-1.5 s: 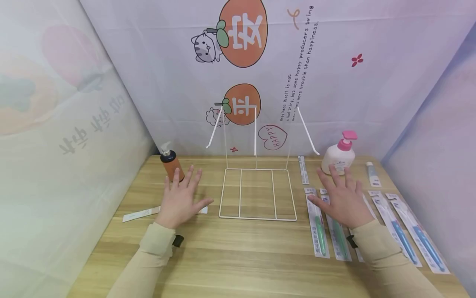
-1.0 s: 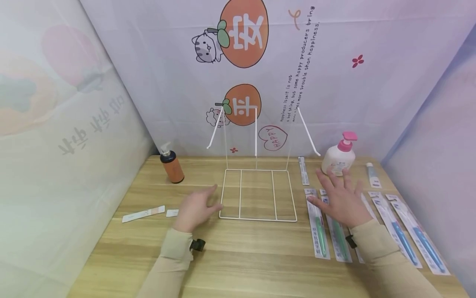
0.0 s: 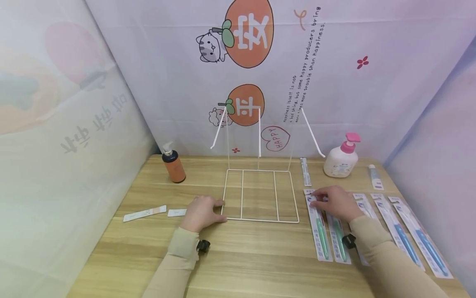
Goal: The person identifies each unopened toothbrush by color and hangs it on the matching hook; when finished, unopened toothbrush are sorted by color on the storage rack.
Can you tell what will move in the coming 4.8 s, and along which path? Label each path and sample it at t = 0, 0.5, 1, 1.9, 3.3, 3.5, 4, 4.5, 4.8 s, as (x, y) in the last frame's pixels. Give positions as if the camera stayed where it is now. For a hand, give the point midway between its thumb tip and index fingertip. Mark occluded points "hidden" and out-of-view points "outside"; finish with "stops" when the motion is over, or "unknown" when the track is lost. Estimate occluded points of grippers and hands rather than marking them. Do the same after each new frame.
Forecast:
packaged green toothbrush: (319, 226) (312, 214) (283, 193) (257, 174) (257, 137) stops
right hand: (315, 199) (312, 189) (289, 179) (262, 163) (263, 126) (263, 126) (268, 130) (298, 164) (326, 185)

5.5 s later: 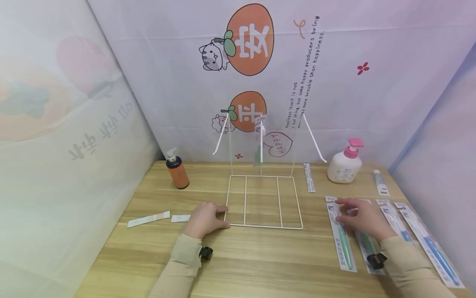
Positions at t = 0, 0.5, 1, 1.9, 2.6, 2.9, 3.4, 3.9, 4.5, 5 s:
packaged green toothbrush: (341, 234) (341, 232) (342, 229) (298, 204) (266, 193) (262, 189) (258, 166) (258, 157) (258, 155) (259, 151)
right hand: (340, 211) (339, 210) (339, 204) (302, 182) (271, 179) (266, 176) (264, 156) (265, 144) (265, 141) (274, 151)

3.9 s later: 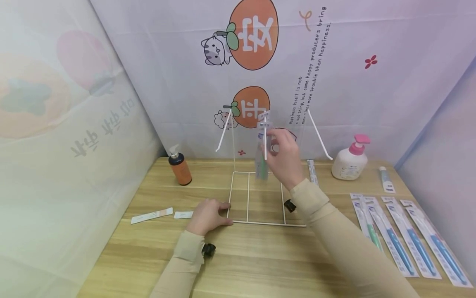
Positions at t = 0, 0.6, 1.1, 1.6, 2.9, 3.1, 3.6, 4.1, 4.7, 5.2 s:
packaged green toothbrush: (370, 231) (370, 231) (370, 231) (370, 231) (370, 231) (370, 231) (373, 233) (365, 227) (322, 207) (282, 198)
right hand: (269, 141) (268, 138) (278, 148) (320, 179) (368, 208) (367, 207) (368, 205) (362, 197) (322, 183) (285, 181)

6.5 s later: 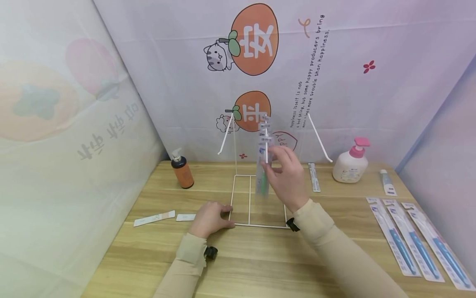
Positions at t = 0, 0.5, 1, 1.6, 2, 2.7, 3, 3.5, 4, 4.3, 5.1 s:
packaged blue toothbrush: (393, 237) (393, 237) (393, 237) (393, 237) (393, 237) (393, 237) (393, 237) (393, 237) (395, 236) (395, 236) (389, 228)
right hand: (269, 157) (270, 151) (269, 151) (278, 156) (305, 167) (383, 195) (390, 206) (388, 210) (384, 209) (385, 209) (380, 198)

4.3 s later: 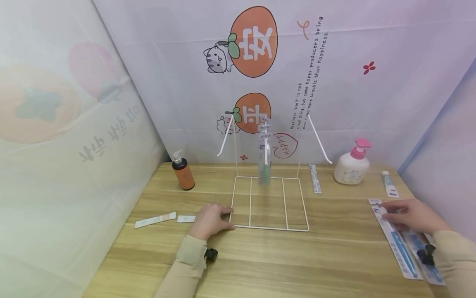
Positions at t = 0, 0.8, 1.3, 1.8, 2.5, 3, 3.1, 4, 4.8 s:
packaged blue toothbrush: (394, 238) (386, 228) (356, 201) (338, 201) (318, 177) (311, 158) (308, 155) (305, 146) (305, 144)
right hand: (387, 211) (382, 200) (363, 177) (349, 182) (327, 165) (320, 143) (319, 140) (314, 133) (332, 144)

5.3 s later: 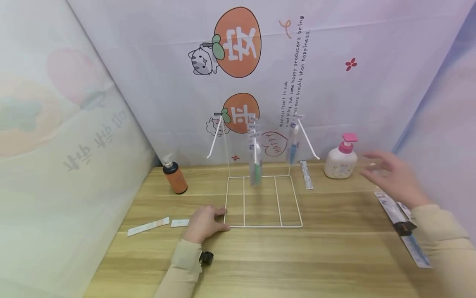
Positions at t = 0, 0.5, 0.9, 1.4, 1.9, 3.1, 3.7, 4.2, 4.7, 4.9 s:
packaged blue toothbrush: (403, 229) (403, 229) (403, 229) (403, 228) (402, 227) (378, 206) (341, 201) (320, 197) (308, 182) (302, 170)
right hand: (366, 164) (395, 190) (403, 203) (397, 205) (393, 203) (377, 182) (347, 179) (327, 177) (316, 163) (311, 152)

